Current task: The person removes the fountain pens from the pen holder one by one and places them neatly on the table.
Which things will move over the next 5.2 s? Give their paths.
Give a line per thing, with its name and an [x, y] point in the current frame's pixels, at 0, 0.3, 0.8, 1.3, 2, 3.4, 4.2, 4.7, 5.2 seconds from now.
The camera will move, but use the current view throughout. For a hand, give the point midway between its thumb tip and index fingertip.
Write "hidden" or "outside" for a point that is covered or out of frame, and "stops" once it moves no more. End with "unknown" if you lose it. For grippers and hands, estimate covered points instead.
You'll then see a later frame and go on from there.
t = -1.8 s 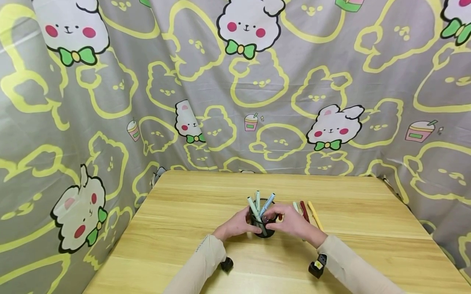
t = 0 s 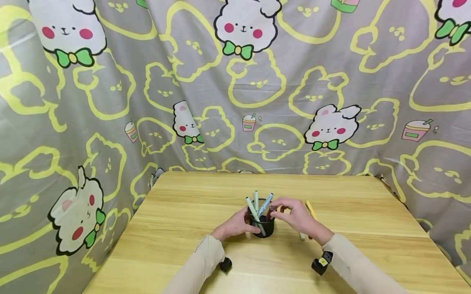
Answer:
dark red fountain pen: [270, 213] [271, 210] [276, 203] [281, 196] [294, 194] [315, 201] [325, 207] [327, 214] [325, 217]
right hand: [271, 212] [275, 205] [283, 193] [291, 183] [302, 177] [320, 181] [327, 187] [326, 195] [322, 198]

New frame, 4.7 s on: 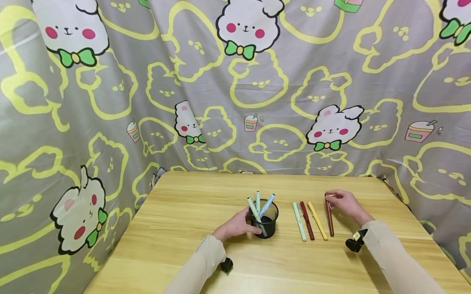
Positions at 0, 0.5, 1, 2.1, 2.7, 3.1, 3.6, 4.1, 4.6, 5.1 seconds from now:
right hand: [328, 196] [324, 199] [323, 201] [322, 204] [324, 204] [323, 201] [309, 198] [290, 198] [279, 196] [274, 197]

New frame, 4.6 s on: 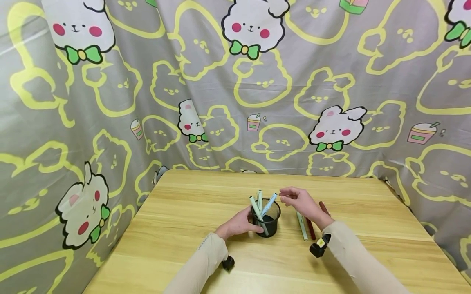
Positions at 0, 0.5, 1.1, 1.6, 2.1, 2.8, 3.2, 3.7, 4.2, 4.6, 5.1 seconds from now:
light blue fountain pen: [269, 206] [269, 206] [268, 205] [271, 204] [277, 199] [288, 189] [302, 186] [323, 194] [339, 207] [344, 214] [341, 216]
right hand: [281, 195] [276, 197] [273, 199] [278, 194] [284, 184] [299, 173] [313, 169] [328, 176] [339, 188] [342, 193] [340, 197]

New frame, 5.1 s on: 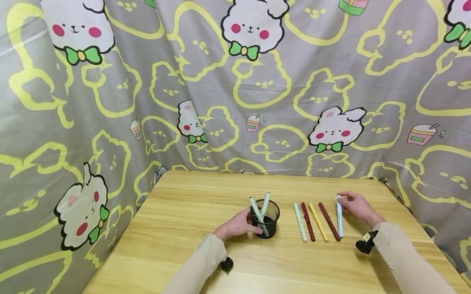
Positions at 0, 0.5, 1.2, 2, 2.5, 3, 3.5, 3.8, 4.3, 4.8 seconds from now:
right hand: [339, 198] [333, 203] [328, 204] [331, 205] [331, 206] [333, 204] [311, 197] [289, 199] [272, 196] [268, 195]

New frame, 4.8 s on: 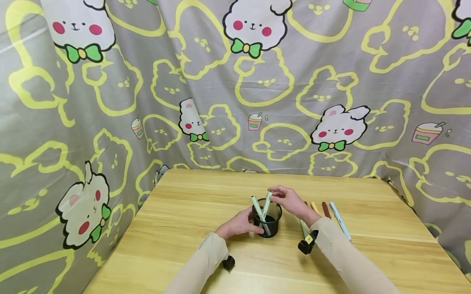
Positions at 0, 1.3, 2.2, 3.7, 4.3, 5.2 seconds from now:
mint green fountain pen: [266, 205] [287, 192] [315, 197] [296, 217] [293, 220] [292, 222]
right hand: [270, 195] [297, 173] [322, 177] [294, 196] [289, 201] [287, 206]

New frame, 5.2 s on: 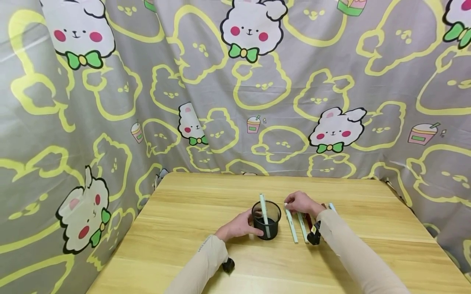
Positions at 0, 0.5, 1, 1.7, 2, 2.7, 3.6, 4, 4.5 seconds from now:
mint green fountain pen: [265, 214] [265, 214] [265, 214] [265, 214] [265, 214] [268, 208] [314, 191] [340, 204] [351, 216]
right hand: [286, 208] [286, 209] [286, 203] [267, 193] [262, 196] [266, 191] [318, 171] [340, 183] [348, 196]

